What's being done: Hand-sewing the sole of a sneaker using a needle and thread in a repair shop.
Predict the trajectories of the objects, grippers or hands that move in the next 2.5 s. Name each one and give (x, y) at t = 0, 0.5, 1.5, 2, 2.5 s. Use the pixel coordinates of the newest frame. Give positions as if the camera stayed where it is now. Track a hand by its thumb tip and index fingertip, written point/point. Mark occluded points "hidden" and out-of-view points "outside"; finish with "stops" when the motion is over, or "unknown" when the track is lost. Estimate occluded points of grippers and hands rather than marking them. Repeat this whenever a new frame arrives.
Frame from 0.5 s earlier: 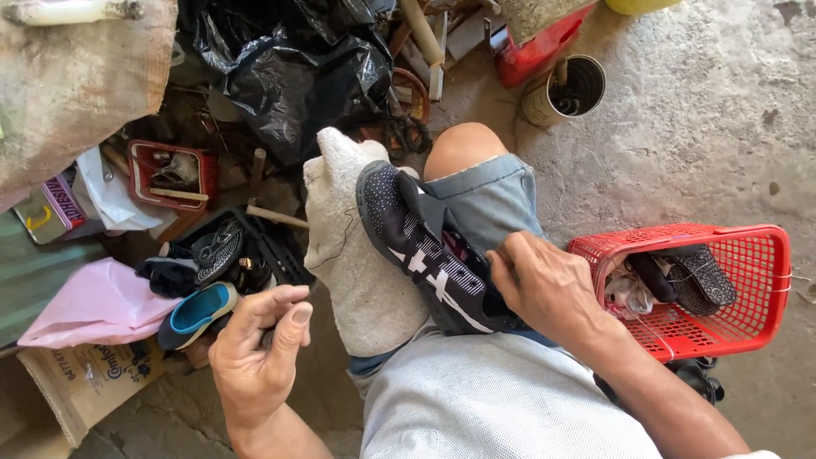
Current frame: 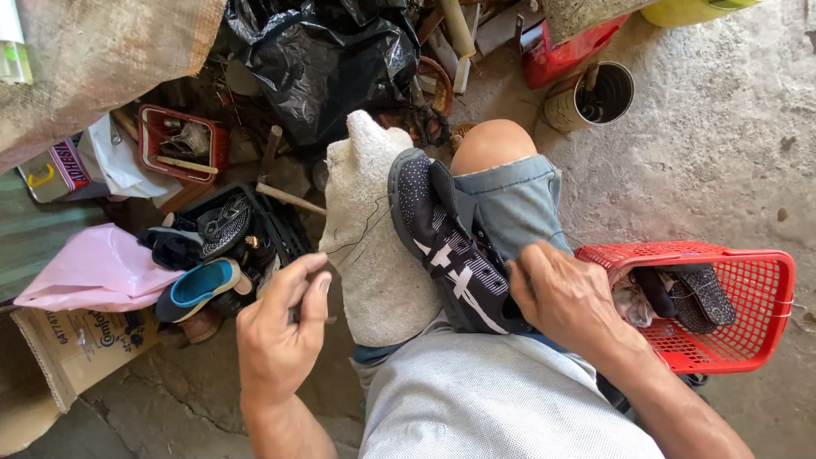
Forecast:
sewing awl needle: (303, 315) (381, 246) (307, 277) (345, 258) (363, 269)
black thread: (362, 233) (360, 232) (356, 229) (377, 218) hidden
left hand: (324, 281)/(322, 259) (387, 218)/(363, 183) (325, 259)/(331, 251) (377, 237)/(378, 217) (376, 236)/(382, 217)
right hand: (513, 267)/(536, 279) (592, 338)/(614, 349) (570, 288)/(585, 313) (530, 262)/(505, 260) (503, 296)/(475, 272)

